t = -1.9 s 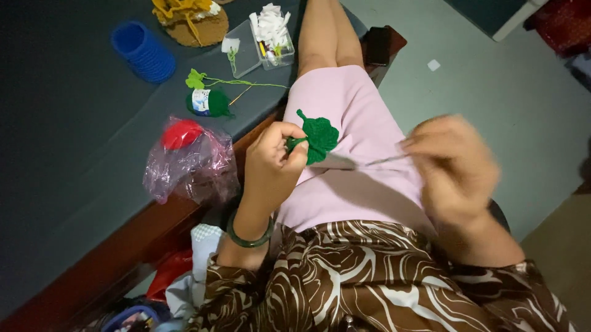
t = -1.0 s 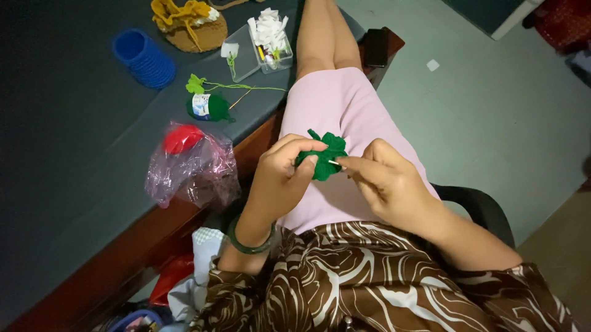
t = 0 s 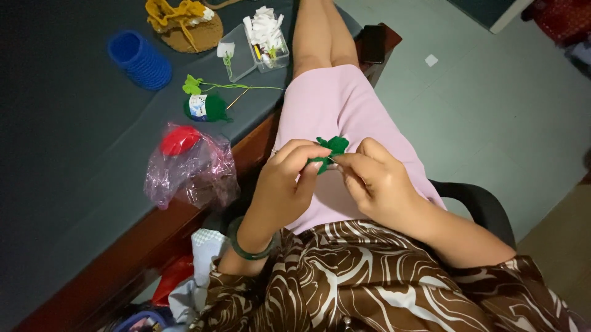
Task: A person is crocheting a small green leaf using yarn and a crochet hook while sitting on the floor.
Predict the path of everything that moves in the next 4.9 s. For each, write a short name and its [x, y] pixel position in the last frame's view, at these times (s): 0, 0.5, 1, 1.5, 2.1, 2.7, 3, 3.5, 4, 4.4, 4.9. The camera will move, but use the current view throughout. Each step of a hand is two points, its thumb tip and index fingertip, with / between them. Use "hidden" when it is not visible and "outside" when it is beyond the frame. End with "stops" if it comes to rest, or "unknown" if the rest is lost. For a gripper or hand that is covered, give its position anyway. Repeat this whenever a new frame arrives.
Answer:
dark green crocheted clover leaf: [330, 152] [336, 148] [343, 146] [349, 143] [348, 145] [354, 146] [355, 145] [356, 147] [358, 145] [357, 146] [338, 143]
left hand: [318, 160]/[333, 151] [321, 163]/[331, 163] [327, 166]/[337, 163] [331, 164]/[344, 168] [330, 161]/[340, 167] [339, 177]/[337, 159] [348, 162]/[349, 178] [335, 168]/[352, 163] [348, 167]/[356, 169] [350, 170]/[361, 168] [324, 153]/[330, 143]
right hand: [343, 165]/[336, 161] [347, 161]/[342, 160] [348, 157]/[345, 160] [353, 156]/[352, 162] [353, 155]/[352, 161] [353, 157]/[355, 166] [352, 158]/[357, 167] [355, 159]/[358, 168] [350, 159]/[354, 168] [350, 157]/[357, 159] [350, 164]/[361, 145]

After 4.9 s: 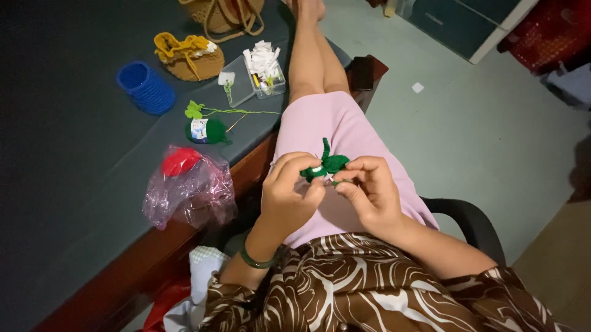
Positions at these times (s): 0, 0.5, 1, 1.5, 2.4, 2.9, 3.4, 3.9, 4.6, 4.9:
dark green crocheted clover leaf: [328, 165] [333, 176] [340, 191] [345, 202] [353, 212] [324, 162] [283, 147] [280, 149] [340, 169] [344, 167]
left hand: [315, 174]/[320, 164] [318, 180]/[328, 173] [323, 195]/[329, 186] [329, 207]/[342, 194] [341, 218]/[352, 207] [323, 173]/[325, 180] [287, 156]/[291, 170] [280, 157]/[277, 161] [331, 177]/[334, 183] [329, 175]/[345, 174]
right hand: [339, 185]/[349, 166] [369, 153]/[354, 129] [340, 170]/[341, 169] [403, 87]/[405, 97] [406, 66]/[405, 70] [520, 204]/[517, 200] [495, 221]/[493, 212] [434, 149]/[434, 137] [350, 173]/[346, 164] [353, 175]/[349, 171]

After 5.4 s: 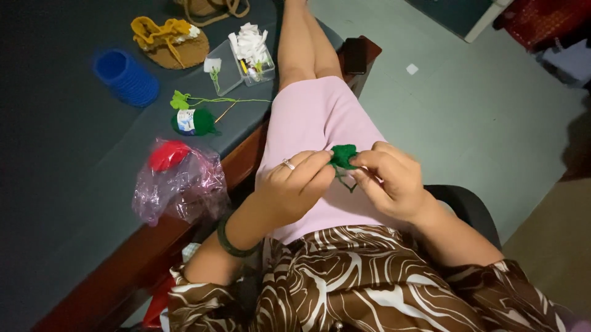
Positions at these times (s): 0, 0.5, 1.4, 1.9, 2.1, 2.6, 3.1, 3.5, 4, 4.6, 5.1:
dark green crocheted clover leaf: [344, 157] [346, 168] [341, 180] [334, 180] [333, 177] [333, 182] [333, 169] [329, 166] [327, 173] [334, 180] [323, 179]
left hand: [327, 166]/[333, 168] [324, 172]/[328, 179] [335, 181]/[327, 186] [322, 178]/[320, 184] [320, 182]/[324, 174] [325, 180]/[315, 156] [321, 172]/[309, 150] [318, 171]/[305, 149] [322, 177]/[310, 152] [323, 179]/[320, 167] [320, 182]/[310, 161]
right hand: [353, 169]/[351, 163] [342, 169]/[336, 163] [346, 170]/[343, 169] [336, 180]/[334, 175] [337, 174]/[335, 170] [342, 166]/[337, 171] [363, 148]/[355, 137] [343, 173]/[341, 163] [334, 169]/[336, 169] [336, 165]/[342, 159] [333, 173]/[335, 149]

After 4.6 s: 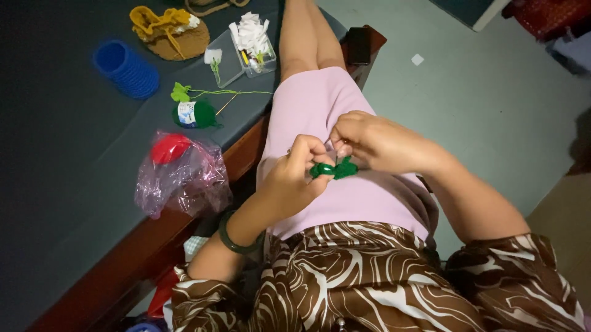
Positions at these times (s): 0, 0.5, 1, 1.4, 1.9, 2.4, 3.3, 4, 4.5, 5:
dark green crocheted clover leaf: [336, 169] [325, 168] [336, 170] [333, 170] [334, 156] [300, 127] [308, 135] [319, 151] [323, 148] [323, 148]
left hand: [324, 168]/[321, 156] [322, 171]/[311, 149] [324, 167]/[324, 168] [320, 167]/[321, 170] [315, 165]/[320, 161] [291, 136]/[288, 129] [292, 147]/[287, 138] [301, 157]/[306, 145] [306, 153]/[311, 143] [307, 156]/[310, 144]
right hand: [339, 153]/[345, 148] [335, 162]/[338, 137] [342, 150]/[337, 153] [340, 151]/[335, 154] [377, 23]/[369, 30] [391, 156]/[370, 147] [330, 164]/[317, 165] [454, 92]/[436, 83] [336, 163]/[329, 158] [337, 163]/[328, 155]

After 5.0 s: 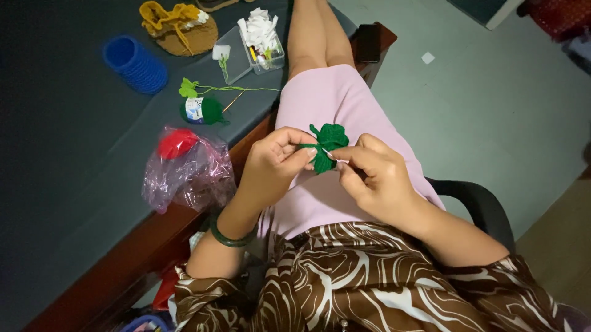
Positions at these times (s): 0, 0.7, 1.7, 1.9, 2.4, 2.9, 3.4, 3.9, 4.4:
left hand: [310, 154]/[314, 142] [309, 155]/[313, 142] [315, 157]/[315, 154] [314, 159]/[321, 159] [316, 159]/[324, 156] [316, 161]/[323, 161] [318, 162]/[326, 163] [320, 160]/[326, 160] [327, 158]/[329, 157]

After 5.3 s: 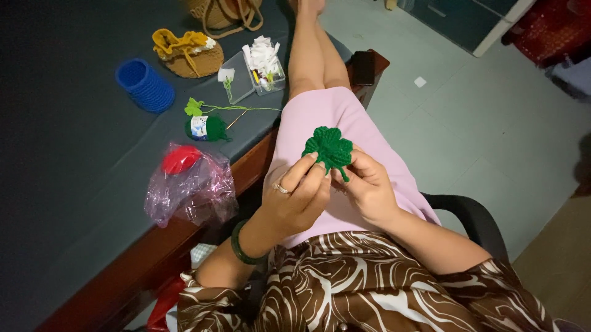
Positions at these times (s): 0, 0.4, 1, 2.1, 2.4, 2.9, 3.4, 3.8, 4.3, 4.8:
dark green crocheted clover leaf: [328, 149] [331, 152] [337, 184] [338, 203] [338, 202] [328, 166] [337, 170] [331, 159] [328, 167] [328, 172]
left hand: [325, 165]/[330, 174] [328, 161]/[325, 172] [312, 185]/[322, 192] [321, 209]/[332, 192] [325, 208]/[339, 188] [321, 173]/[326, 158] [321, 178]/[326, 178] [318, 164]/[316, 164] [314, 176]/[313, 166] [313, 180]/[315, 172]
right hand: [333, 168]/[332, 171] [338, 164]/[353, 150] [333, 166]/[333, 168] [397, 91]/[399, 99] [400, 86]/[398, 96] [518, 78]/[509, 74] [359, 185]/[366, 160] [337, 205]/[330, 191] [336, 174]/[323, 167] [339, 176]/[331, 166]

